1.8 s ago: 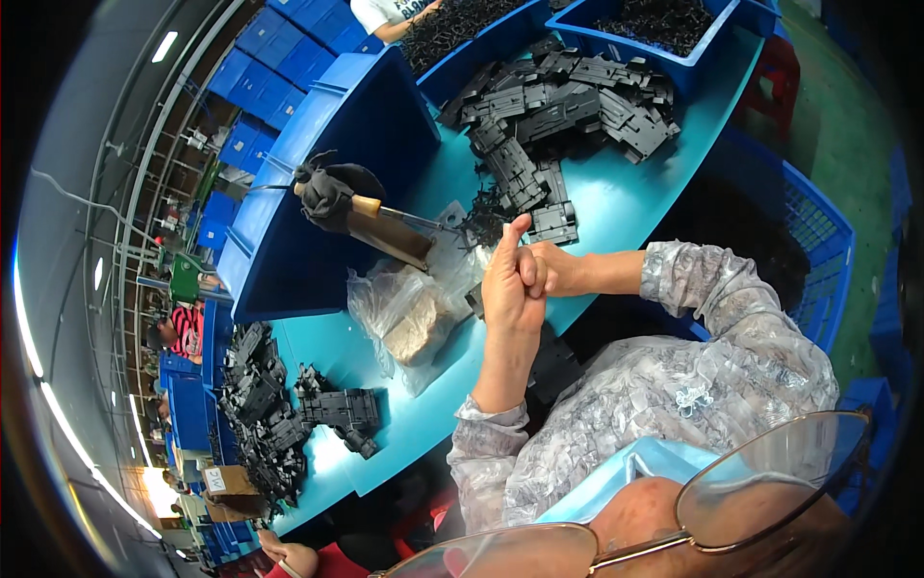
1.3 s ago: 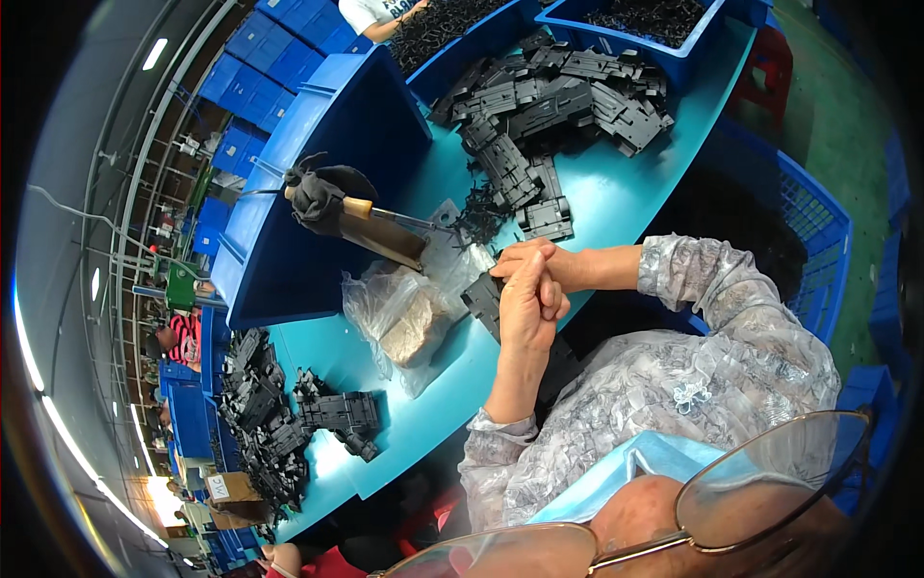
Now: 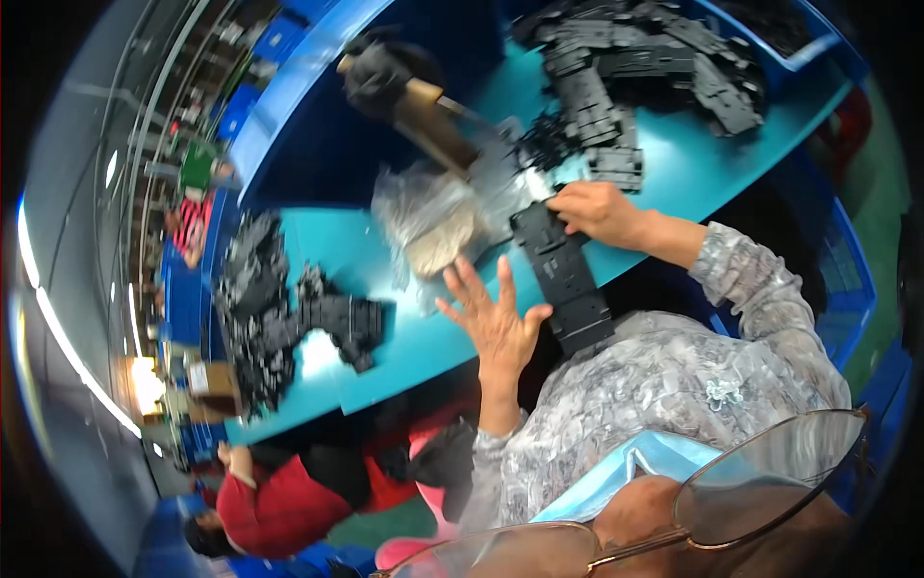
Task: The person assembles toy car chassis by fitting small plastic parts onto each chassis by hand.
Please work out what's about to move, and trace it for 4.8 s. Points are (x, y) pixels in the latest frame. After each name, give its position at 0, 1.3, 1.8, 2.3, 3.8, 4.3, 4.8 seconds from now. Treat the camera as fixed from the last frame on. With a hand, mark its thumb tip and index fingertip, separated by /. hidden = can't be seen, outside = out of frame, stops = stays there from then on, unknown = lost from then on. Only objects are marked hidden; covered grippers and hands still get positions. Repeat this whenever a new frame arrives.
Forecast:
black toy car chassis: (562, 279) (561, 278) (560, 278) (562, 278) (577, 292) (559, 279) (564, 277)
left hand: (553, 307)/(504, 259) (573, 277)/(540, 242) (541, 262)/(498, 234) (549, 262)/(531, 243) (551, 200)/(573, 198) (527, 262)/(510, 246) (533, 254)/(507, 235)

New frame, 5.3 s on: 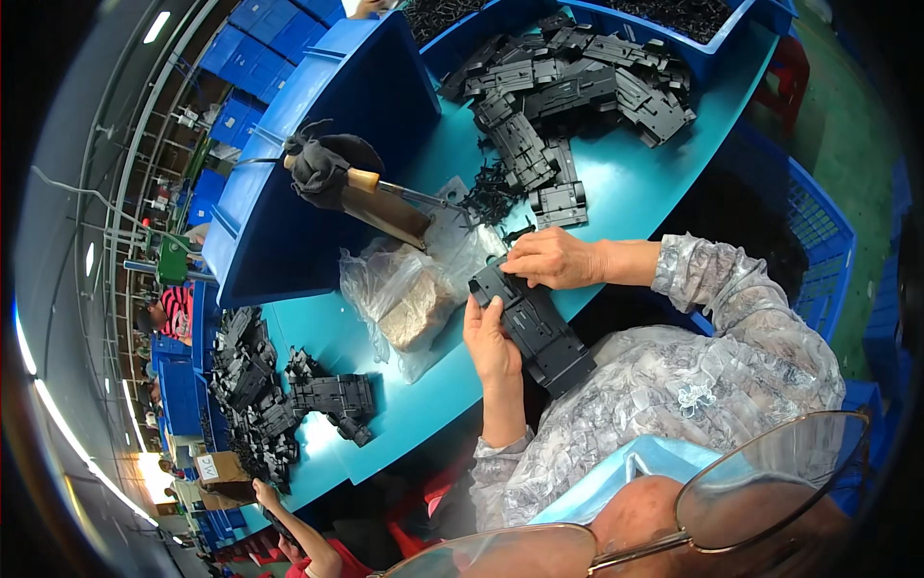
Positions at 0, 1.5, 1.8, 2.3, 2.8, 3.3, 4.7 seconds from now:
black toy car chassis: (531, 327) (545, 316) (547, 316) (547, 319) (544, 323) (540, 325) (533, 322)
left hand: (498, 298)/(488, 280) (532, 288)/(500, 260) (534, 286)/(500, 256) (532, 286)/(509, 255) (517, 280)/(509, 260) (507, 286)/(507, 271) (504, 280)/(498, 265)
right hand: (529, 276)/(510, 267) (532, 262)/(516, 257) (530, 270)/(517, 257) (527, 271)/(515, 256) (525, 274)/(514, 261) (537, 263)/(528, 256) (533, 273)/(517, 256)

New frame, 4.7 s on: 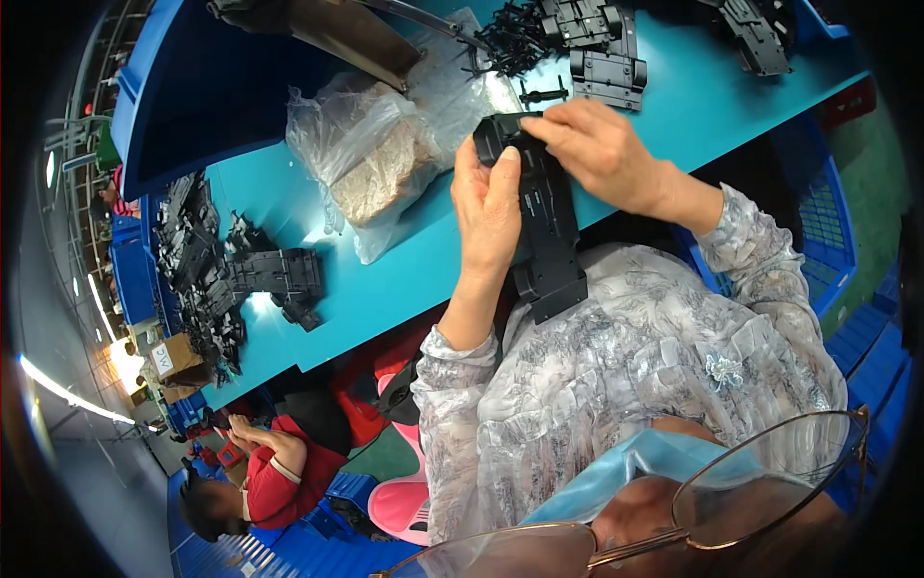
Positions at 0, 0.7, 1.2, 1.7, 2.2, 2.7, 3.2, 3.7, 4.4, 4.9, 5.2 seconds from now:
black toy car chassis: (541, 215) (590, 183) (559, 190) (550, 172) (551, 163) (551, 162) (552, 161) (553, 158) (550, 156) stops
left hand: (514, 151)/(508, 129) (521, 143)/(515, 123) (482, 129)/(503, 131) (454, 109)/(467, 107) (434, 102)/(456, 104) (443, 105)/(448, 104) (442, 104)/(447, 104) (448, 103)/(454, 98) (441, 103)/(473, 105) (447, 107)/(474, 108) (453, 110)/(478, 98)
right hand: (554, 151)/(539, 124) (599, 99)/(577, 119) (568, 87)/(554, 107) (531, 57)/(540, 82) (526, 44)/(532, 70) (530, 45)/(536, 68) (531, 43)/(540, 66) (535, 43)/(539, 68) (537, 41)/(549, 68) (541, 43)/(541, 68) (545, 41)/(527, 64)

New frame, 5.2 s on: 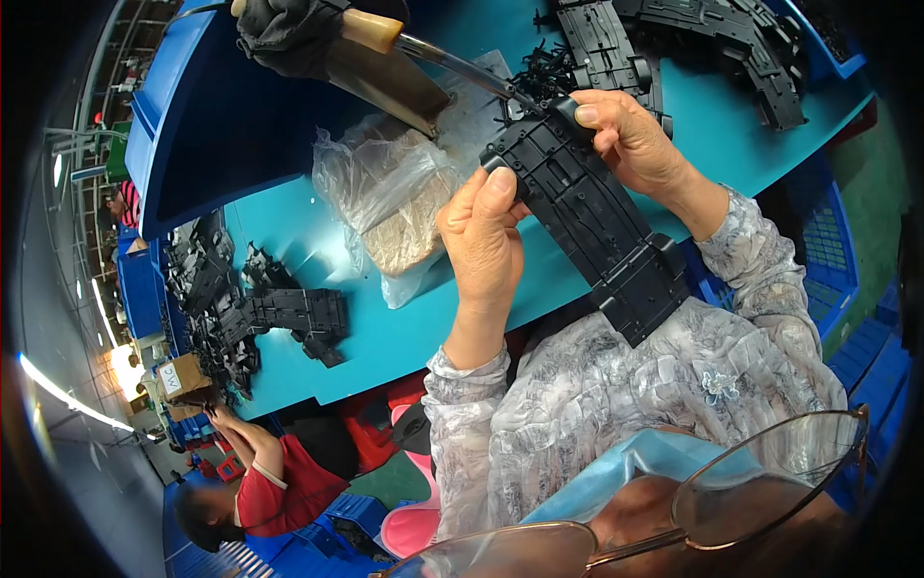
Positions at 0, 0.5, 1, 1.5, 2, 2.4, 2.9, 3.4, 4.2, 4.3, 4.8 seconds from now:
black toy car chassis: (586, 218) (582, 217) (574, 214) (563, 204) stops
left hand: (497, 174)/(518, 160) (482, 165)/(502, 164) (460, 143)/(485, 138) (450, 135)/(469, 129) stops
right hand: (587, 106)/(567, 128) (565, 105)/(566, 121) (547, 93)/(571, 112) (542, 81)/(559, 99) (543, 78)/(553, 96) (542, 80)/(554, 100) (542, 79)/(560, 101) (547, 78)/(545, 97) (546, 76)/(555, 96) stops

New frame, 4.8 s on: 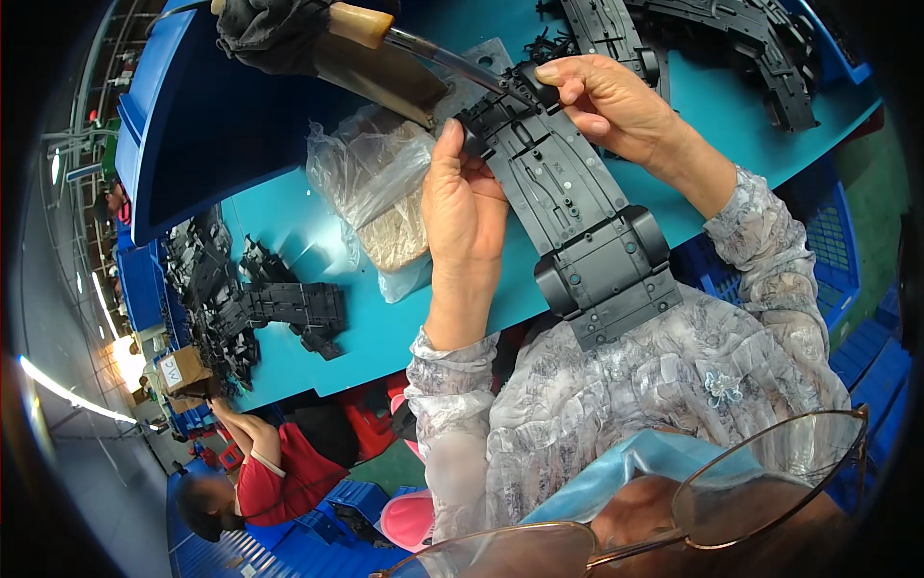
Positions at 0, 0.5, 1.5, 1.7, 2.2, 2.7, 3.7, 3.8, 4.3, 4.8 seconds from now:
black toy car chassis: (563, 198) (564, 200) (622, 201) stops
left hand: (449, 127)/(465, 117) (449, 128)/(465, 118) (500, 125)/(538, 132) (499, 122)/(539, 126) (503, 125)/(546, 123) (502, 128)/(545, 131) stops
right hand: (549, 68)/(564, 91) (551, 67)/(557, 91) (609, 72)/(624, 93) (612, 69)/(628, 93) (620, 73)/(608, 88) (621, 70)/(623, 93) (618, 68)/(622, 94) (618, 69)/(622, 93) (614, 70)/(615, 94) (611, 71)/(621, 98)

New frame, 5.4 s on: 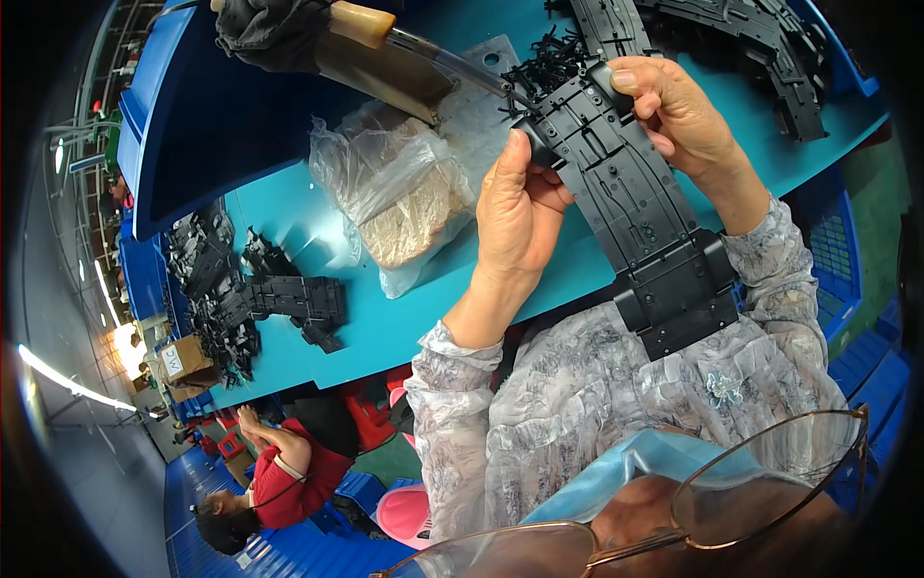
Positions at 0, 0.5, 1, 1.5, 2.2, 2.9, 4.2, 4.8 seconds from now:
black toy car chassis: (632, 204) (636, 204) (636, 206) (629, 202) (611, 186) (603, 170) (610, 172) (613, 174)
left hand: (504, 130)/(550, 123) (506, 128)/(552, 124) (514, 130)/(561, 136) (504, 133)/(547, 136) (498, 106)/(527, 105) (487, 97)/(520, 101) stops
right hand: (620, 71)/(624, 97) (625, 70)/(635, 101) (626, 71)/(634, 102) (617, 72)/(621, 94) (595, 58)/(611, 81) (583, 44)/(602, 67) (591, 45)/(588, 58) (593, 50)/(583, 56)

